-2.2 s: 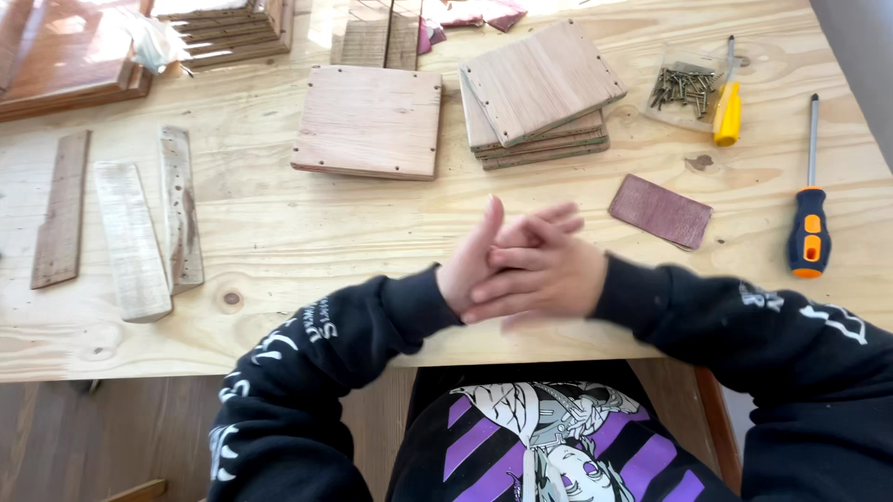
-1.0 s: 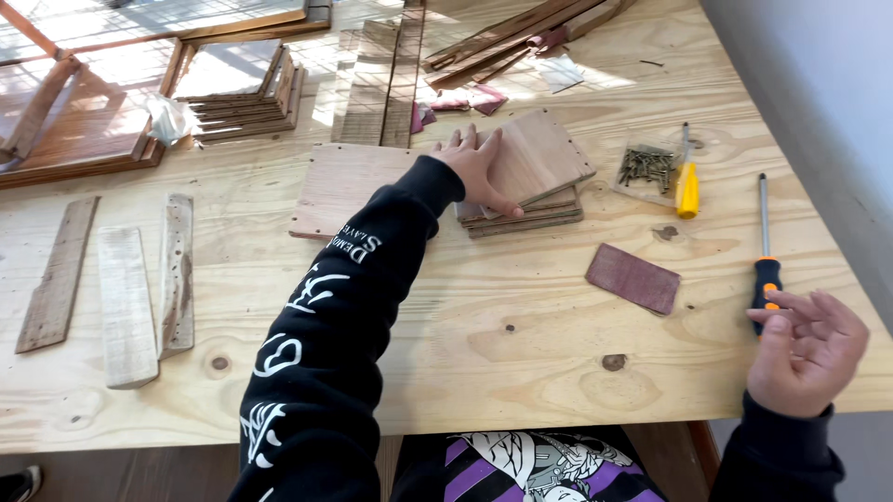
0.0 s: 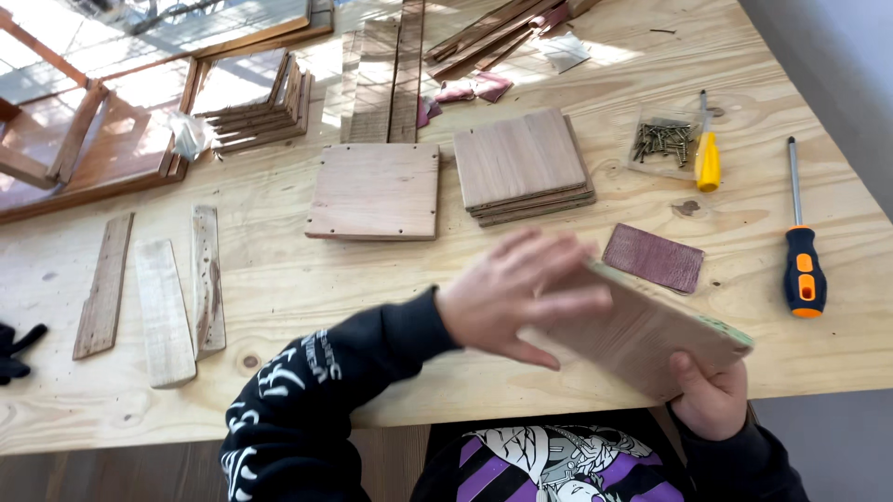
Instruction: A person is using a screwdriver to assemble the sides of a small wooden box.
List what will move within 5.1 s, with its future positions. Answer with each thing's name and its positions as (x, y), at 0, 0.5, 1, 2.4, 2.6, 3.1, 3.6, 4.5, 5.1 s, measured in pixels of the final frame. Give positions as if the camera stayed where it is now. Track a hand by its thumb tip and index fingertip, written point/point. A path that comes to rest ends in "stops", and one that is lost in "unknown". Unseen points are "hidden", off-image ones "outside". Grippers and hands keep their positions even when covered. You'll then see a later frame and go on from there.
plywood panel with drilled holes and green-marked edge: (642, 332) (663, 304) (673, 308) (593, 301) (598, 299) (602, 300) (594, 300) (588, 294) (587, 290)
plain plywood panel with green-marked edge: (519, 159) (521, 157) (508, 151) (494, 256) (502, 254) (522, 249) (529, 251) (524, 248) (530, 244)
left hand: (543, 353)/(605, 304) (493, 134)/(438, 115) (458, 144)/(437, 129) (455, 256)/(441, 222) (511, 254)/(497, 209) (521, 237)/(514, 224) (520, 243)/(520, 228) (514, 233)/(521, 215) (519, 237)/(531, 214)
right hand: (672, 353)/(669, 324) (708, 341)/(718, 306) (699, 345)/(707, 319) (600, 374)/(646, 326) (611, 370)/(655, 325) (624, 363)/(669, 326) (614, 372)/(655, 331) (609, 366)/(654, 323) (595, 361)/(643, 319)

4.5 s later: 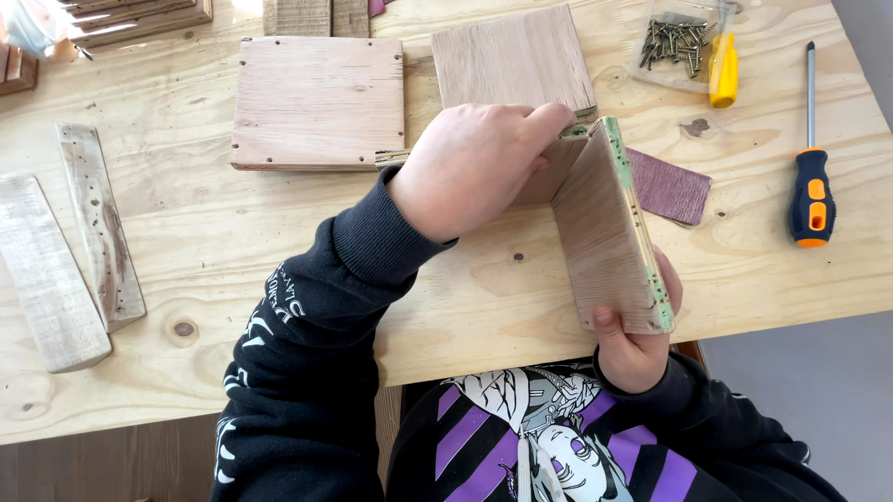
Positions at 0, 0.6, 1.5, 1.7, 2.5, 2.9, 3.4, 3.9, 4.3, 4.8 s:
plain plywood panel with green-marked edge: (544, 176) (553, 170) (554, 163) (562, 170) (546, 177) (548, 176) (535, 171) (547, 171) (569, 161) (567, 167)
small metal screw: hidden hidden hidden hidden hidden hidden hidden (683, 72) (623, 120) (613, 121)
left hand: (533, 157)/(545, 131) (539, 162)/(557, 130) (546, 153)/(574, 116) (553, 144)/(574, 109) (515, 143)/(610, 109) (518, 141)/(607, 112) (521, 147)/(592, 108) (522, 141)/(610, 113) (547, 138)/(615, 108) (548, 140)/(614, 104)
right hand: (621, 306)/(677, 260) (609, 303)/(667, 255) (589, 320)/(620, 250) (594, 316)/(631, 251) (658, 395)/(710, 361) (754, 268)/(724, 238) (664, 47)/(659, 41) (692, 74)/(715, 60) (627, 119)/(634, 117) (616, 122)/(618, 118)

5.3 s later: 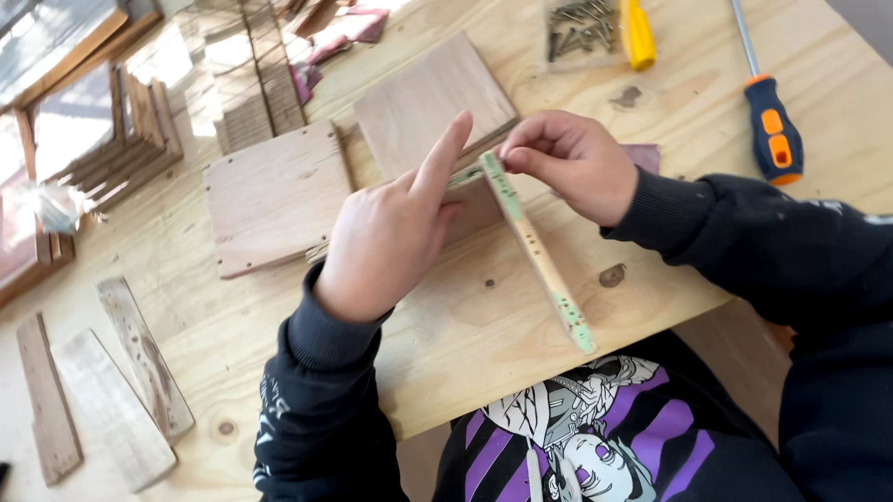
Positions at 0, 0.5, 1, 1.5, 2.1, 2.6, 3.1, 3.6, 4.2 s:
navy and orange screwdriver: (762, 93) (762, 93) (762, 93) (770, 92) (743, 139) (724, 151) (704, 86) (691, 90) (704, 85)
left hand: (445, 203)/(467, 121) (439, 199)/(474, 147) (425, 201)/(490, 156) (430, 198)/(480, 154) (437, 192)/(484, 149) (438, 189)/(483, 148) (434, 194)/(480, 150) (433, 191)/(478, 153) (426, 198)/(480, 150)
right hand: (506, 162)/(501, 160) (515, 155)/(517, 151) (580, 161)/(578, 94) (762, 157)/(792, 105) (891, 96)/(830, 111) (858, 105)/(803, 122) (802, 5)/(763, 47) (787, 23)/(740, 54) outside/(752, 26)

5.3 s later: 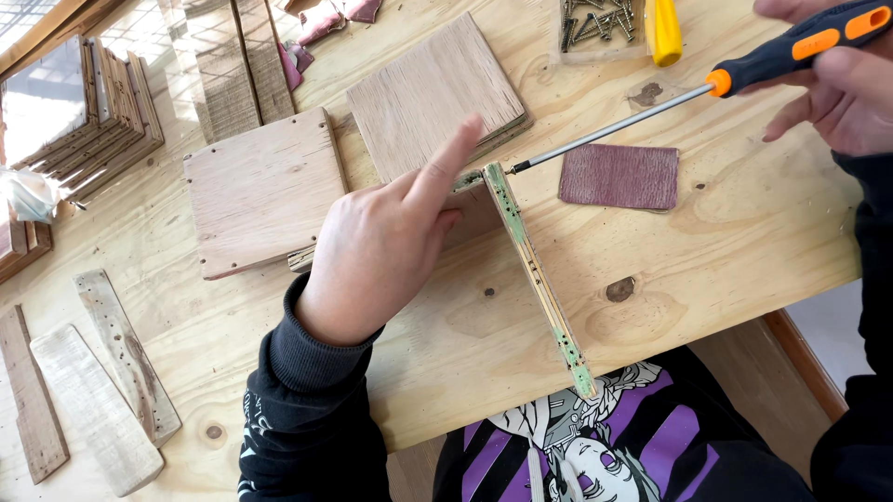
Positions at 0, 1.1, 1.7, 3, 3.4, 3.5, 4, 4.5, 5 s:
plain plywood panel with green-marked edge: (469, 219) (470, 217) (467, 221) (468, 221) (467, 222) (469, 221) (465, 227) (457, 237) (451, 244)
navy and orange screwdriver: (734, 77) (747, 79) (739, 80) (737, 89) (740, 88) (734, 88) (821, 98) (538, 123) (538, 123)
left hand: (441, 212)/(478, 135) (441, 209)/(478, 142) (433, 198)/(489, 149) (435, 198)/(490, 148) (430, 201)/(488, 148) (434, 198)/(488, 148) (431, 198)/(486, 146) (423, 206)/(487, 158) (421, 206)/(486, 165)
right hand: (840, 22)/(768, 20) outside/(841, 4) outside/(822, 35) (852, 81)/(816, 90) (867, 71)/(811, 77) (859, 31)/(832, 18) outside (718, 73)/(753, 6) (596, 39)/(604, 43)

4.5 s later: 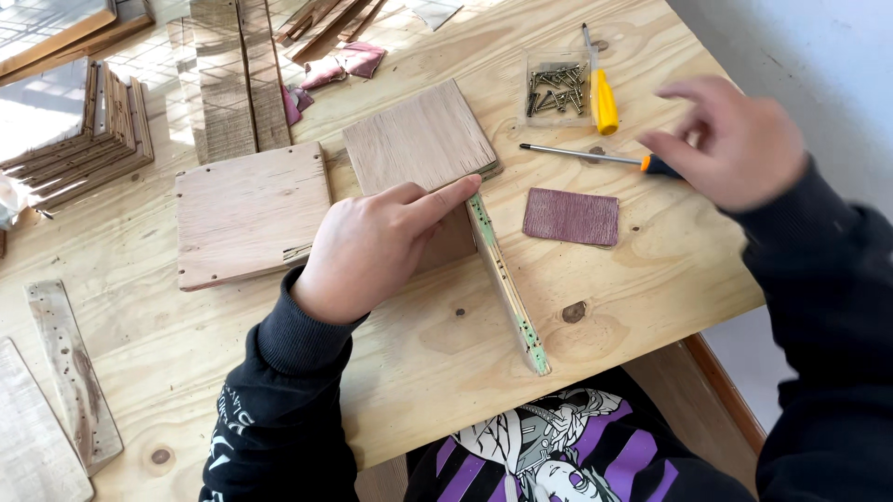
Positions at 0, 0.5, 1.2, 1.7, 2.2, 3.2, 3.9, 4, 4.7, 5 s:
plywood panel with drilled holes and green-marked edge: (507, 283) (505, 286) (502, 279) (503, 275) (502, 272) (480, 267) (485, 269) (488, 269) (503, 271) (496, 271)
plain plywood panel with green-marked edge: (442, 243) (436, 249) (441, 240) (451, 227) (435, 224) (423, 217) (428, 218) stops
navy and orange screwdriver: (653, 165) (653, 165) (653, 165) (653, 165) (653, 165) (653, 165) (653, 165) (653, 165) (660, 132) (686, 122)
small metal screw: hidden hidden (508, 177) (496, 203) (490, 207) hidden hidden hidden (488, 200) (488, 200)
left hand: (415, 215)/(471, 178) (413, 214)/(470, 183) (423, 219)/(450, 159) (438, 213)/(460, 173) (413, 228)/(417, 183) (379, 211)/(397, 210) (385, 213)/(402, 207) (386, 211)/(399, 209) (407, 226)/(406, 204) (404, 223)/(411, 195)
right hand: (645, 135)/(666, 92) (556, 107)/(562, 111) (518, 178)/(521, 179) (496, 205)/(497, 207) (494, 214)/(489, 213) (494, 220)/(491, 201) (496, 219)/(474, 170) (497, 222)/(473, 201) (683, 151)/(686, 120) (710, 132)/(718, 111)

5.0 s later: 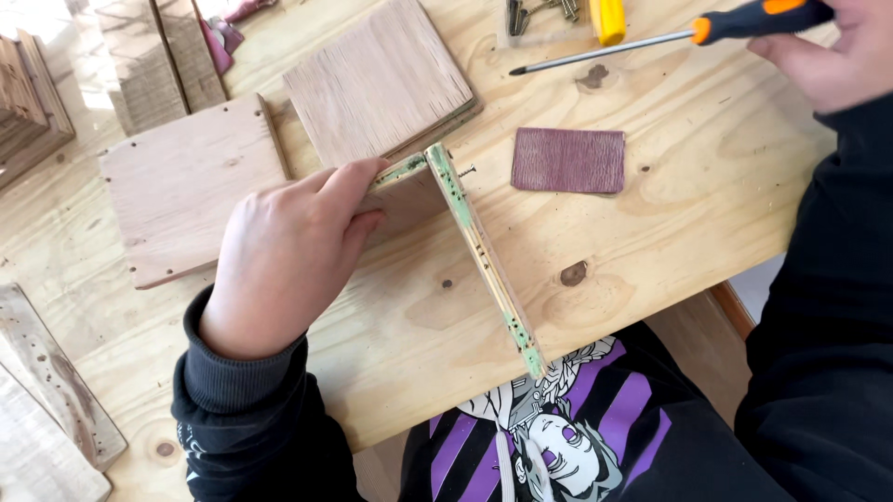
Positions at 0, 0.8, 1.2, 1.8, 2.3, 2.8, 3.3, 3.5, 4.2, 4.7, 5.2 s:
plywood panel with drilled holes and green-marked edge: (486, 259) (490, 261) (489, 262) (490, 262) (490, 261) (497, 254) (509, 252) (504, 258) (497, 261) stops
navy and orange screwdriver: (716, 27) (678, 93) (673, 100) (675, 95) (668, 101) (667, 89) (679, 82) (673, 88) (674, 90) (670, 94) (666, 92)
left hand: (369, 214)/(371, 179) (382, 208)/(386, 164) (379, 207)/(385, 165) (382, 208)/(384, 166) (384, 206)/(387, 163) (379, 205)/(383, 166) (378, 209)/(374, 171) (377, 208)/(379, 177) (379, 208)/(382, 170) stops
right hand: (746, 36)/(760, 7) (698, 97)/(712, 60) (696, 105)/(704, 70) (694, 99)/(706, 66) (694, 107)/(705, 70) (790, 24)/(739, 45) (775, 26)/outside (783, 56)/outside (773, 36)/(754, 51) (784, 47)/(747, 47) (791, 51)/(727, 56)

